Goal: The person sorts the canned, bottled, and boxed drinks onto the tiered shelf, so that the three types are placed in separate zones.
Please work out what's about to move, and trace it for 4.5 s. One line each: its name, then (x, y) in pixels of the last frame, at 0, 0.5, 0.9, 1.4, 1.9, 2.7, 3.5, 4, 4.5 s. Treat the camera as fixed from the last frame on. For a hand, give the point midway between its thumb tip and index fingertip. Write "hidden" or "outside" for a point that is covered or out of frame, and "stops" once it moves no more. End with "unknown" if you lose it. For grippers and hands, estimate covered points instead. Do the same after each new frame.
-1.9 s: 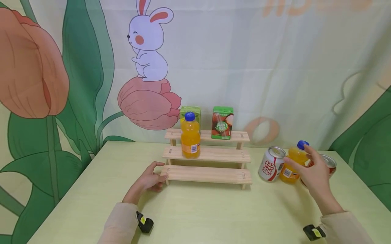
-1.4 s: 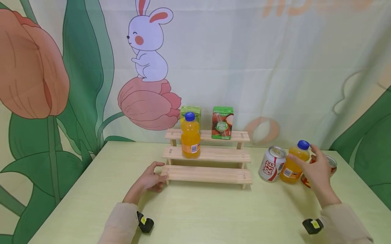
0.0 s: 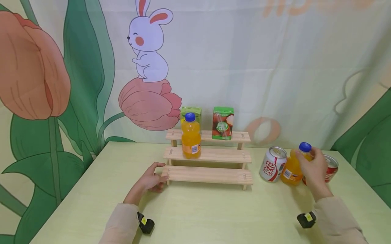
orange juice bottle with blue cap: (296, 166) (296, 168) (297, 169) (299, 170) (298, 171) (291, 171) (282, 169) (277, 168) (273, 166)
right hand: (296, 146) (296, 148) (298, 148) (297, 149) (297, 150) (289, 150) (282, 147) (277, 146) (272, 146)

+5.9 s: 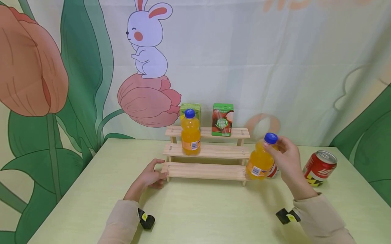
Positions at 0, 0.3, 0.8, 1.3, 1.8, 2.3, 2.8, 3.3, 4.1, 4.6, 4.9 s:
orange juice bottle with blue cap: (262, 159) (260, 158) (255, 154) (249, 152) (245, 148) (240, 146) (234, 141) (228, 137) (222, 135) stops
right hand: (261, 139) (259, 138) (256, 136) (249, 131) (244, 128) (239, 126) (233, 123) (227, 119) (221, 117) stops

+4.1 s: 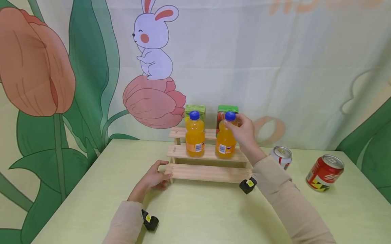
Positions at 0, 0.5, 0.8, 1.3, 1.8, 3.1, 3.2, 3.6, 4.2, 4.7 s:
right hand: (225, 119) (225, 118) (228, 119) (233, 126) (239, 131) (261, 151) (263, 151) (273, 152) (279, 151) (277, 150)

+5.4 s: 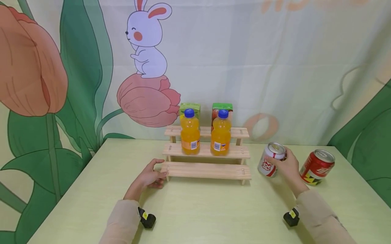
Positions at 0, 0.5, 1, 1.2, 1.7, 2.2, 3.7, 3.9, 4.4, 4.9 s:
white diet cola can: (271, 160) (272, 160) (273, 160) (272, 160) (269, 162) (265, 163) (247, 164) (245, 164) (239, 164) (232, 163)
right hand: (268, 148) (267, 148) (268, 149) (268, 149) (265, 150) (260, 151) (241, 154) (239, 154) (234, 153) (228, 153)

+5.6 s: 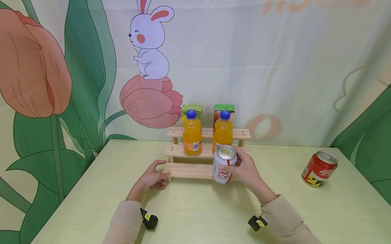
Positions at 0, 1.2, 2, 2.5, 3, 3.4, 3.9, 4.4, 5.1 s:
white diet cola can: (224, 165) (211, 165) (202, 165) (195, 165) (190, 164) stops
right hand: (221, 153) (209, 153) (200, 154) (193, 153) (189, 152) (189, 152) (190, 151) (192, 153) (203, 157)

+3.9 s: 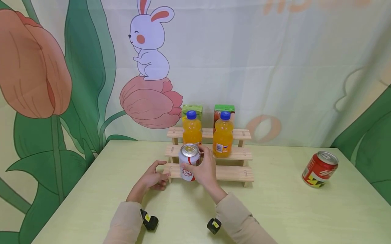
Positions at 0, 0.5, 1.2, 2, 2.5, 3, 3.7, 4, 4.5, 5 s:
right hand: (190, 152) (192, 153) (203, 158) (218, 162) (228, 163) (238, 164) (255, 163) (262, 163) (282, 157) (301, 157)

